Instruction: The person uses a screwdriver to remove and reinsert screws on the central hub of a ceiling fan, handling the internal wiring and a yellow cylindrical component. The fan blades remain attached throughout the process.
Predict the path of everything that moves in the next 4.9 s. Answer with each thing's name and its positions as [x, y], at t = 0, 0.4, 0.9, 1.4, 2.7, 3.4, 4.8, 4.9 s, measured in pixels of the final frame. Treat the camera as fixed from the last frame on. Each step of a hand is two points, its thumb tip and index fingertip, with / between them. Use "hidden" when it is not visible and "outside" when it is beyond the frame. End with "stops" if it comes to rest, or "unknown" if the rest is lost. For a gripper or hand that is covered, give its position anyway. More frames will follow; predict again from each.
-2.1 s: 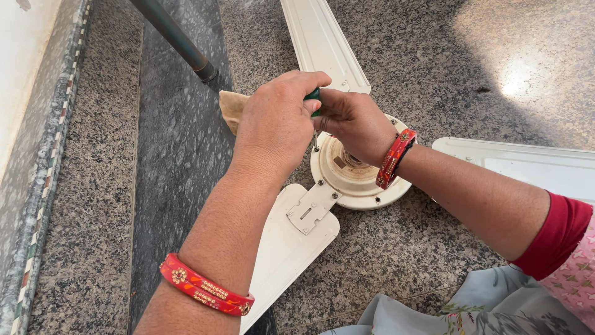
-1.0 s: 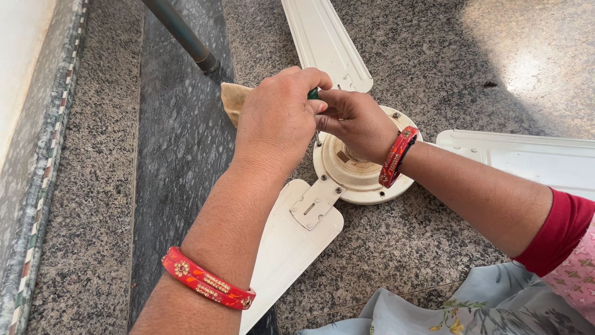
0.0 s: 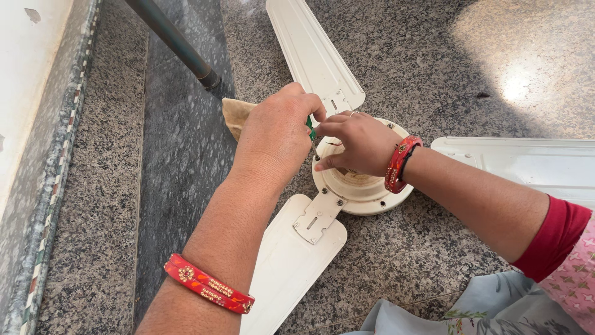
green-handled screwdriver: [311, 130] [305, 134] [299, 138] [302, 141] [299, 136] [299, 131] stops
left hand: [308, 126]/[318, 121] [309, 113]/[302, 110] [289, 128]/[291, 120] [287, 131]/[280, 133] [289, 123]/[293, 116] [286, 132]/[290, 112] [286, 109]/[291, 101] [290, 115]/[294, 100]
right hand: [321, 169]/[316, 139] [341, 174]/[320, 147] [343, 174]/[327, 156] [341, 172]/[324, 155] [336, 139]/[333, 141] [336, 139]/[333, 141] [333, 142]/[329, 136] [325, 143]/[322, 128]

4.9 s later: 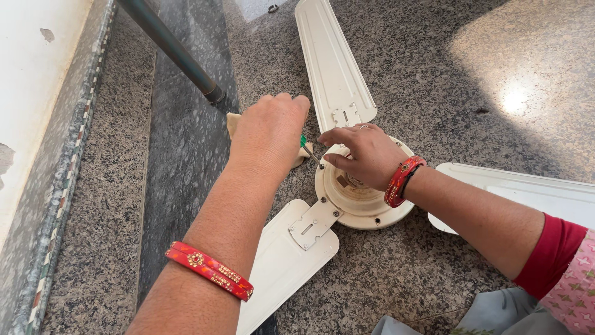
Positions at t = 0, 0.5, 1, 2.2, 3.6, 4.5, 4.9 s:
green-handled screwdriver: [303, 143] [307, 153] [315, 140] [320, 138] [317, 132] [316, 125] [318, 121]
left hand: [292, 130]/[295, 116] [299, 127]/[297, 114] [300, 125]/[308, 123] [304, 128]/[315, 116] [314, 129]/[310, 112] [315, 120]/[315, 100] [322, 117]/[311, 104]
right hand: [326, 157]/[323, 142] [305, 146]/[298, 131] [317, 144]/[306, 126] [318, 143]/[319, 137] [307, 141]/[311, 134] [307, 129]/[315, 128] [307, 132]/[310, 121]

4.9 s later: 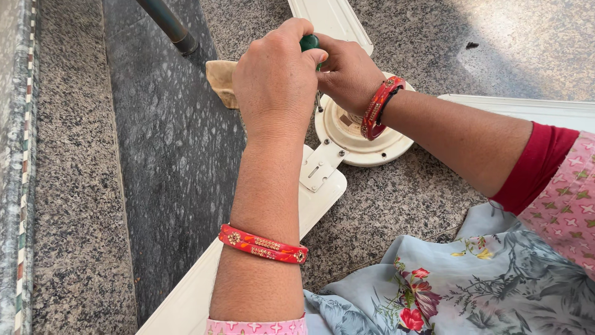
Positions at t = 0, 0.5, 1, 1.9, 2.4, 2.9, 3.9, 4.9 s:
green-handled screwdriver: [313, 58] [319, 56] [314, 63] [315, 64] [313, 67] [311, 67] [308, 70] [314, 65]
left hand: [320, 50]/[307, 34] [318, 51]/[325, 24] [318, 54]/[312, 35] [328, 56]/[312, 33] [332, 59]/[310, 43] [323, 61]/[307, 47] [332, 63]/[309, 50] [312, 58]/[320, 25]
right hand: [302, 73]/[302, 61] [307, 63]/[312, 68] [308, 81]/[309, 75] [312, 84]/[311, 72] [309, 83]/[308, 72] [305, 85]/[298, 63] [307, 91]/[304, 70] [308, 83]/[308, 79]

